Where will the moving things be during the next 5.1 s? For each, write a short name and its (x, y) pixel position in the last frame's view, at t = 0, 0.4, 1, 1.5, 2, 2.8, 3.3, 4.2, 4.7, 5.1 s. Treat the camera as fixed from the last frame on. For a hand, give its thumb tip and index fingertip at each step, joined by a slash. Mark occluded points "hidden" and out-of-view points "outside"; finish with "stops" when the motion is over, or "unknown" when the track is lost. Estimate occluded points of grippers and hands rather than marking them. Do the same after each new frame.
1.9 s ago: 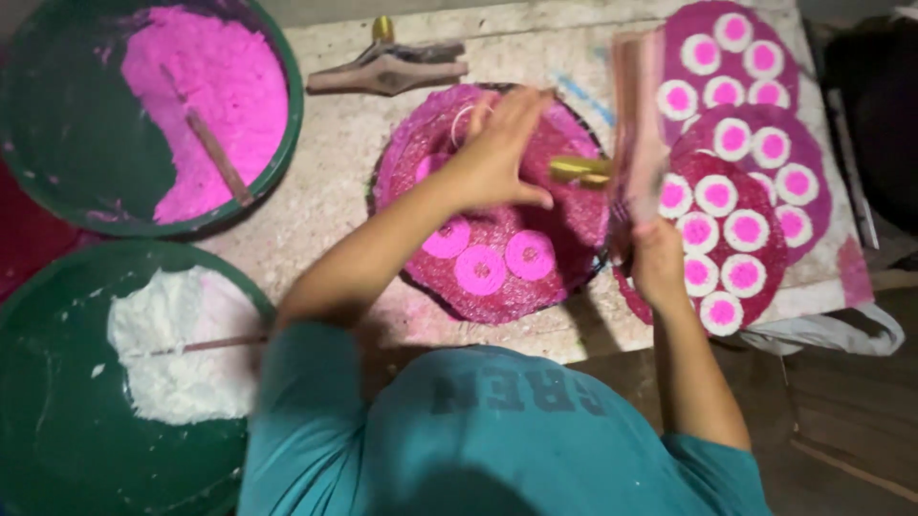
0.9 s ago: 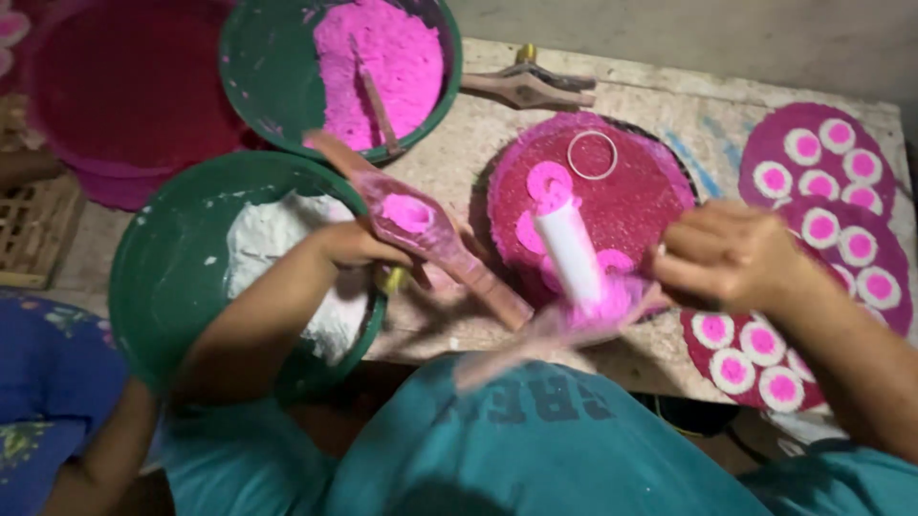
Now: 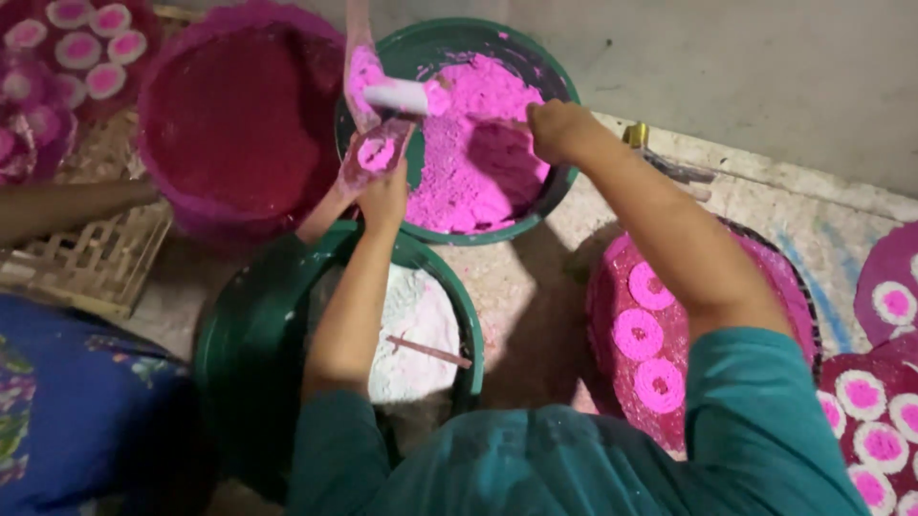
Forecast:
wooden press half with brass nozzle: (376, 155) (371, 158) (390, 145) (542, 234) (542, 259) (512, 233) (542, 240) (500, 179) (536, 227) (610, 348)
wooden press half with white plunger: (366, 86) (366, 86) (366, 86) (597, 195) (615, 220) (554, 193) (605, 199) (513, 110) (685, 175) outside
wooden spatula smeared with pink dough: (509, 123) (501, 98) (535, 172) (697, 204) (765, 282) (837, 323) (766, 309) (581, 259) (554, 217) (535, 186)
left hand: (397, 156)/(386, 138) (399, 163)/(389, 146) (416, 149)/(395, 129) (546, 247)/(544, 206) (573, 265)/(572, 242) (543, 253)/(539, 226) (558, 255)/(554, 215) (512, 159)/(476, 114) (549, 255)/(559, 275) (641, 391)/(638, 344)
right hand: (530, 125)/(535, 118) (487, 107)/(475, 102) (559, 189)/(539, 173) (647, 247)/(615, 226) (716, 306)/(696, 283) (763, 326)/(736, 295) (712, 320)/(700, 291) (598, 291)/(590, 259) (723, 178)/(702, 86) (800, 425)/(818, 398)

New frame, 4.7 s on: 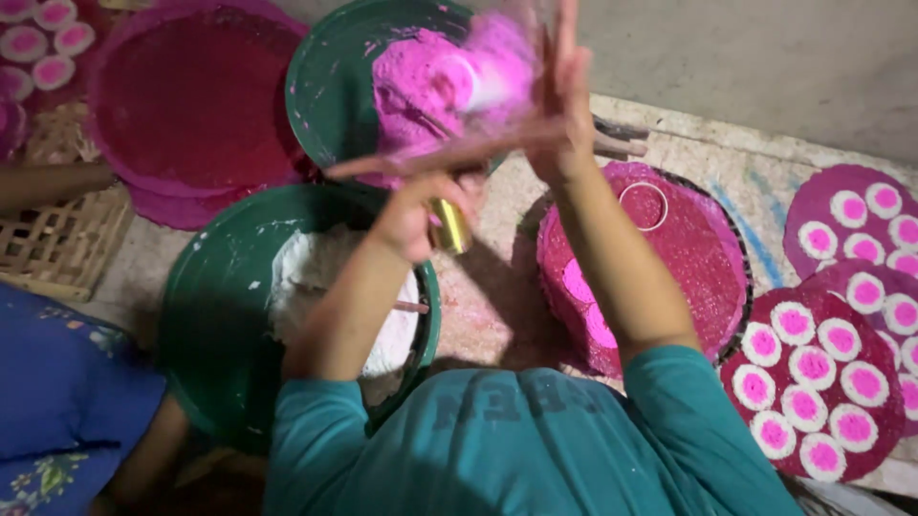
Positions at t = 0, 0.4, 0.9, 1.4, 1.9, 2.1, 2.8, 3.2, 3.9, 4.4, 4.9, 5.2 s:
wooden press half with brass nozzle: (438, 158) (514, 266) (600, 295) (753, 345) (735, 305) (722, 311) (625, 342) (643, 295) (618, 269) (606, 284) (706, 247) (770, 275)
wooden press half with white plunger: (531, 69) (667, 271) (682, 337) (827, 400) (814, 361) (805, 369) (678, 337) (697, 264) (658, 254) (637, 262) (770, 253) (839, 301)
thin white ring: (643, 206) (643, 206) (643, 206) (643, 206) (643, 206) (643, 206) (643, 206) (643, 206) (643, 206) (643, 206) (643, 206) (590, 280)
wooden spatula smeared with pink dough: (517, 179) (539, 156) stops
round tray with magenta mesh mat: (645, 269) (645, 269) (645, 269) (619, 258) (642, 267) (651, 274) (665, 272) stops
left hand: (453, 185)/(466, 205) (543, 301)/(541, 261) (598, 346)/(621, 333) (564, 180)/(573, 173) (565, 324)/(538, 291) (575, 317)/(570, 283) (595, 219)/(655, 207) (583, 186)/(612, 189) (557, 182)/(578, 187) (542, 183)/(565, 189) (595, 278)/(603, 215) (585, 308)/(609, 238)
right hand: (574, 77)/outside (647, 286)/(641, 245) (691, 380)/(676, 329) (729, 440)/(741, 389) (723, 409)/(733, 353) (723, 415)/(713, 357) (717, 372)/(645, 385) (734, 297)/(693, 321) (687, 279)/(684, 309) (661, 291)/(660, 331) (792, 295)/(736, 305) (857, 344)/(774, 305)

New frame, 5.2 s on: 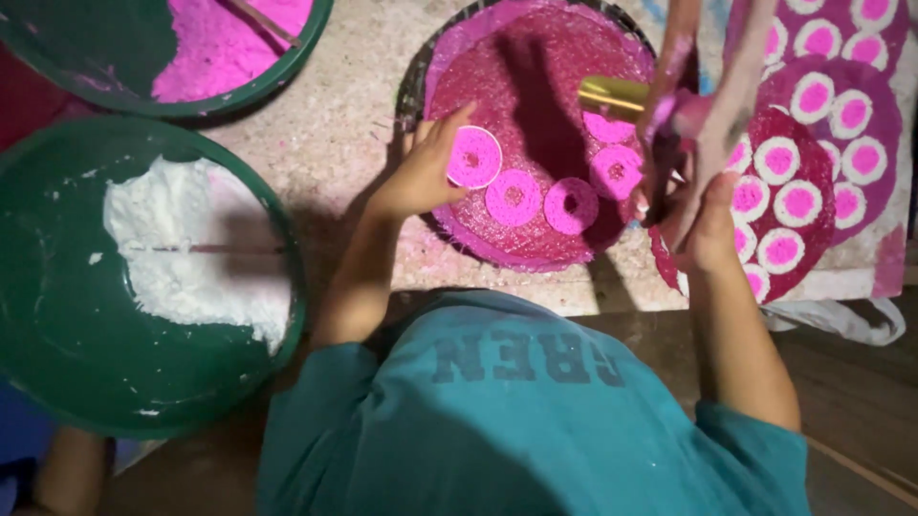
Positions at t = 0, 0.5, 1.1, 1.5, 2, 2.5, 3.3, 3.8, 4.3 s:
wooden press half with brass nozzle: (656, 107) (764, 176) (589, 169) (550, 145) (558, 112) (602, 141) (707, 184) (463, 346) (217, 143)
wooden press half with white plunger: (721, 129) (842, 207) (640, 141) (584, 123) (588, 99) (644, 138) (751, 192) (520, 373) (468, 312)
thin white ring: (472, 156) (556, 125) (497, 73) stops
left hand: (468, 192)/(474, 100) (537, 161)/(572, 70) (504, 16)/(567, 37) (455, 17)/(496, 46) outside/(506, 18) (528, 39)/(583, 53) (536, 175)/(568, 65) (485, 366)/(485, 339) (291, 212)/(318, 181)
right hand: (742, 176)/(667, 142) (832, 271)/(762, 201) (665, 166)/(629, 214) (615, 147)/(615, 195) (617, 123)/(621, 150) (680, 161)/(677, 199) (714, 252)/(685, 249) (574, 395)/(573, 313) (536, 264)/(545, 226)

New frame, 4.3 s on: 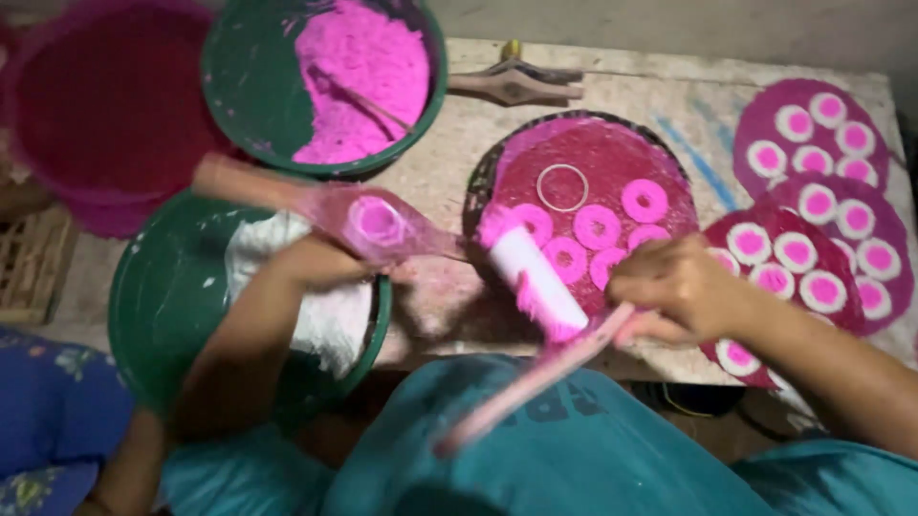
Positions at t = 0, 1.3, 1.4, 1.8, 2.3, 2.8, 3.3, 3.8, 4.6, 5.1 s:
wooden press half with brass nozzle: (373, 222) (289, 130) (294, 129) (293, 135) (316, 143) (291, 128) (281, 107) (293, 103) (340, 153) (343, 154)
wooden press half with white plunger: (559, 358) (315, 22) (315, 22) (315, 22) (338, 60) (311, 52) (278, 26) (253, 10) (374, 89) (373, 86)
wooden spatula smeared with pink dough: (366, 103) (449, 99) (452, 99) (456, 100) (450, 119) (451, 106) (405, 127) (418, 118) (417, 142) (421, 151)
left hand: (417, 275)/(432, 257) (314, 148)/(323, 145) (318, 148)/(328, 146) (311, 152)/(331, 155) (312, 135)/(280, 88) (339, 133)/(319, 105) (314, 113)/(305, 105) (323, 101)/(264, 53) (363, 162)/(346, 123) (360, 155)/(345, 120)
right hand: (614, 324)/(618, 297) (459, 115)/(442, 81) (462, 116)/(444, 82) (464, 121)/(452, 91) (484, 129)/(445, 110) (489, 127)/(434, 88) (442, 156)/(409, 120) (436, 144)/(413, 113) (441, 154)/(404, 131) (452, 160)/(425, 133)

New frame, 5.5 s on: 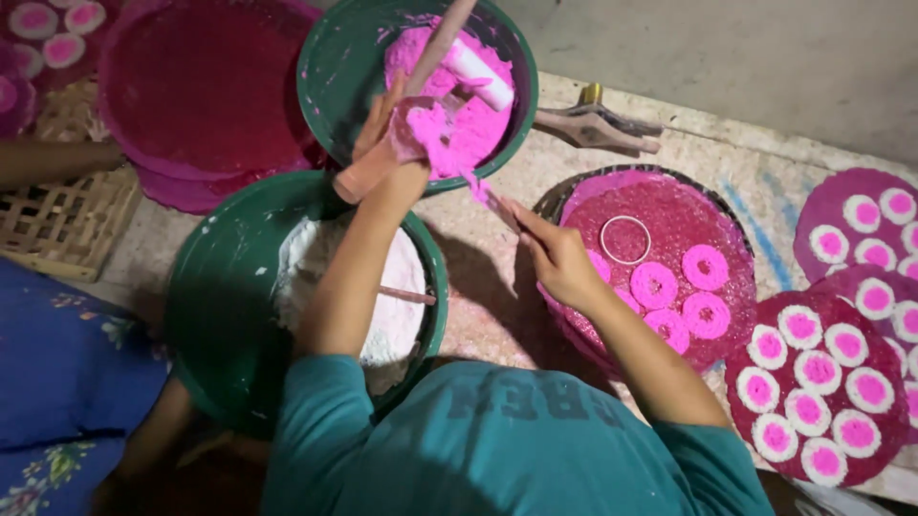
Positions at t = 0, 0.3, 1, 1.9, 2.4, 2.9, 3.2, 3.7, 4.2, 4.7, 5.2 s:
wooden press half with brass nozzle: (416, 129) (430, 121) (405, 130) (659, 350) (825, 345) (821, 337) (818, 344) (825, 359) (730, 367) (692, 322) (697, 308)
wooden press half with white plunger: (442, 43) (432, 26) (437, 11) (732, 373) (903, 405) (897, 402) (905, 408) (908, 422) (792, 357) (720, 305) (722, 297)
thin white ring: (625, 239) (625, 239) (625, 239) (625, 239) (625, 239) (625, 239) (637, 297) (652, 313) (670, 315) (697, 319) (697, 319)
wooden spatula smeared with pink dough: (502, 211) (510, 183) (499, 158) stops
round tray with magenta mesh mat: (645, 272) (645, 272) (645, 272) (645, 272) (666, 266) (697, 299) (728, 311) stops
left hand: (438, 123)/(415, 76) (430, 115)/(418, 74) (428, 155)/(430, 147) (663, 383)/(691, 351) (599, 194)/(601, 176) (574, 308)/(565, 278) (623, 337)/(651, 311) (660, 352)/(678, 338) (688, 253)/(759, 251) (630, 220)/(655, 229) (629, 213)/(658, 227)
right hand: (524, 229)/(509, 191) (532, 208)/(520, 173) (535, 107)/(517, 84) (724, 419)/(788, 339) (815, 444)/(789, 384) (817, 441)/(797, 380) (812, 449)/(793, 385) (819, 457)/(799, 398) (826, 395)/(741, 412) (770, 341)/(740, 382) (763, 328)/(758, 367)

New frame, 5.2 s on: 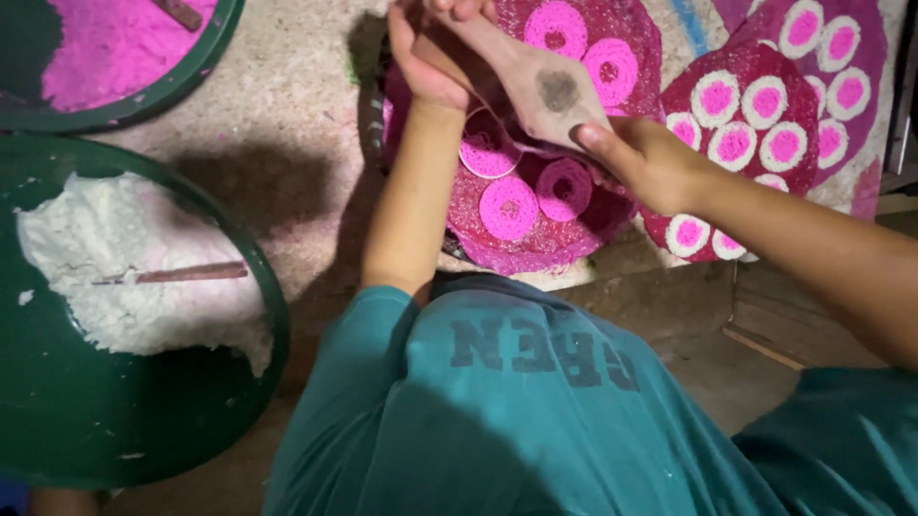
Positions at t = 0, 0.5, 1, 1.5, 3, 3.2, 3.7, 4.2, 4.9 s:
wooden press half with brass nozzle: (514, 122) (506, 135) (699, 89) (735, 100) (513, 14) (508, 32) outside (730, 88) (768, 163)
wooden press half with white plunger: (548, 93) (535, 109) (779, 98) (812, 123) outside outside outside (769, 105) (808, 183)
thin white ring: (489, 145) (489, 145) (501, 138) (493, 45) (510, 57) (510, 57) (510, 57) (482, 36) (449, 107)
left hand: outside/(435, 9) (397, 13)/(423, 15) (479, 179)/(513, 77) (477, 97)/outside outside outside outside (494, 79)/outside (432, 112)/(411, 34)
right hand: (587, 129)/(600, 173) (573, 145)/(579, 179) (804, 170)/(701, 148) (830, 190)/(718, 159) (570, 17)/(583, 37) (570, 28)/(583, 77) (715, 6)/(690, 58) (761, 167)/(701, 138) (780, 243)/(727, 195)

